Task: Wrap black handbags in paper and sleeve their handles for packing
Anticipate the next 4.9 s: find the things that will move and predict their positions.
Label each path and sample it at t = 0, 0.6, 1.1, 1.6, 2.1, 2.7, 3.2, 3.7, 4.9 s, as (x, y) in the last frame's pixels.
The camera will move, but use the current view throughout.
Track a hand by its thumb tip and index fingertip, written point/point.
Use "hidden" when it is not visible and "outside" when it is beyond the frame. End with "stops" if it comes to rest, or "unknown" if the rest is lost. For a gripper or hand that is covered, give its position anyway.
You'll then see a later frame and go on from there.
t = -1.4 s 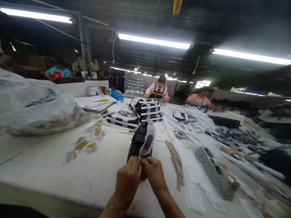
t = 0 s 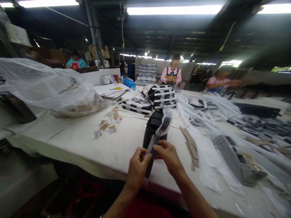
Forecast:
black handbag: (154, 133) (154, 133) (156, 135) (155, 135) (158, 130) (162, 130) (165, 130) (162, 131) (156, 130)
left hand: (150, 152)/(148, 155) (151, 160)/(158, 149) (148, 162)/(152, 162) (150, 179)/(151, 180) (162, 143)/(161, 151) (163, 145)/(160, 146) (162, 143)/(159, 144) (163, 143)/(159, 144) (159, 146)/(158, 152)
right hand: (154, 145)/(155, 146) (157, 139)/(156, 148) (155, 139)/(157, 147) (157, 140)/(158, 147) (161, 139)/(164, 151) (248, 154)/(246, 156) (256, 156)/(255, 159) (270, 183)/(276, 196) (159, 143)/(165, 150)

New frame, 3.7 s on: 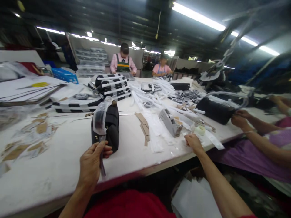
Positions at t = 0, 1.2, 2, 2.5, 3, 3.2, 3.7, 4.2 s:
black handbag: (106, 127) (98, 130) (99, 129) (97, 130) (99, 130) stops
left hand: (108, 140)/(107, 142) (103, 145)/(106, 151) (103, 147)/(110, 153) (101, 147)/(107, 153) (107, 148)/(109, 156) (99, 152)/(104, 152) (99, 148)/(100, 148) (100, 149)/(102, 147)
right hand: (183, 131)/(186, 137) (104, 142)/(114, 144) (107, 146)/(113, 148) (107, 145)/(96, 150) (106, 149)/(110, 149) (104, 147)/(111, 150) (106, 147)/(114, 149) (108, 147)/(113, 149)

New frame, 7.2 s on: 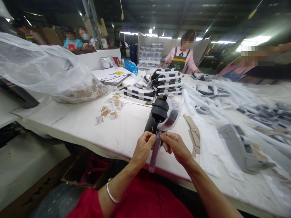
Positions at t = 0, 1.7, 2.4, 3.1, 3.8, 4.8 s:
black handbag: (158, 117) (160, 120) (157, 117) (156, 118) (156, 118) (156, 123)
left hand: (156, 135)/(155, 141) (160, 135)/(157, 138) (157, 136)/(158, 144) (159, 137)/(163, 147) (160, 141)/(161, 149) (148, 166)/(146, 169)
right hand: (159, 134)/(161, 143) (270, 174)/(274, 181) (159, 135)/(163, 140) (157, 135)/(163, 141) (162, 137)/(156, 141) (166, 141)/(164, 144)

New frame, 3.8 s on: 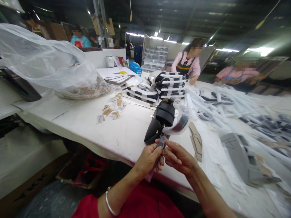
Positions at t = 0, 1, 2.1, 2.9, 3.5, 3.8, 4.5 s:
black handbag: (161, 122) (160, 126) (155, 142) (156, 138) (154, 134) stops
left hand: (163, 146)/(163, 155) (150, 171)/(147, 174) (177, 136)/(175, 133) (144, 152)/(153, 135) (145, 141)/(151, 135) (151, 144)/(152, 137) (156, 137)/(157, 139)
right hand: (166, 141)/(159, 146) (169, 146)/(167, 149) (182, 154)/(186, 142) (176, 154)/(173, 145) (166, 148)/(157, 139) stops

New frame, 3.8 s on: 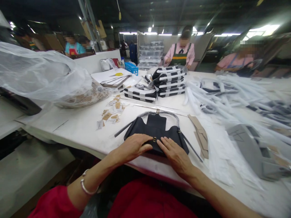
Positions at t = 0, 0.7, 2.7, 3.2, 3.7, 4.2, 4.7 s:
black handbag: (156, 136) (159, 137) (160, 143) (158, 140) (154, 138) (158, 145) (162, 146)
left hand: (152, 147)/(153, 139) (157, 138)/(159, 140) unknown
right hand: (169, 151)/(157, 142) (169, 150)/(158, 141) (168, 149)/(159, 142) (168, 153)/(156, 141) (148, 156)/(147, 136) (158, 162)/(152, 145) (156, 165)/(154, 144)

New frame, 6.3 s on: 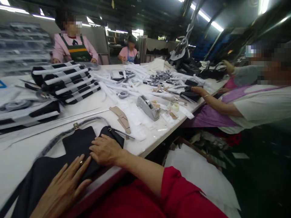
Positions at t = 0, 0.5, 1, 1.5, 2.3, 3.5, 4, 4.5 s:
white wrapping paper sheet: hidden hidden hidden hidden (201, 181) hidden (118, 125) (1, 208)
left hand: (88, 180)/(89, 160) (92, 177)/(91, 159) (87, 180)/(90, 159) (94, 177)/(94, 159) (87, 177)/(91, 157) (89, 177)/(90, 158) (91, 180)/(89, 161) (86, 181)/(77, 167)
right hand: (89, 155)/(89, 149) (93, 160)/(91, 154) (160, 169)/(155, 163) unknown

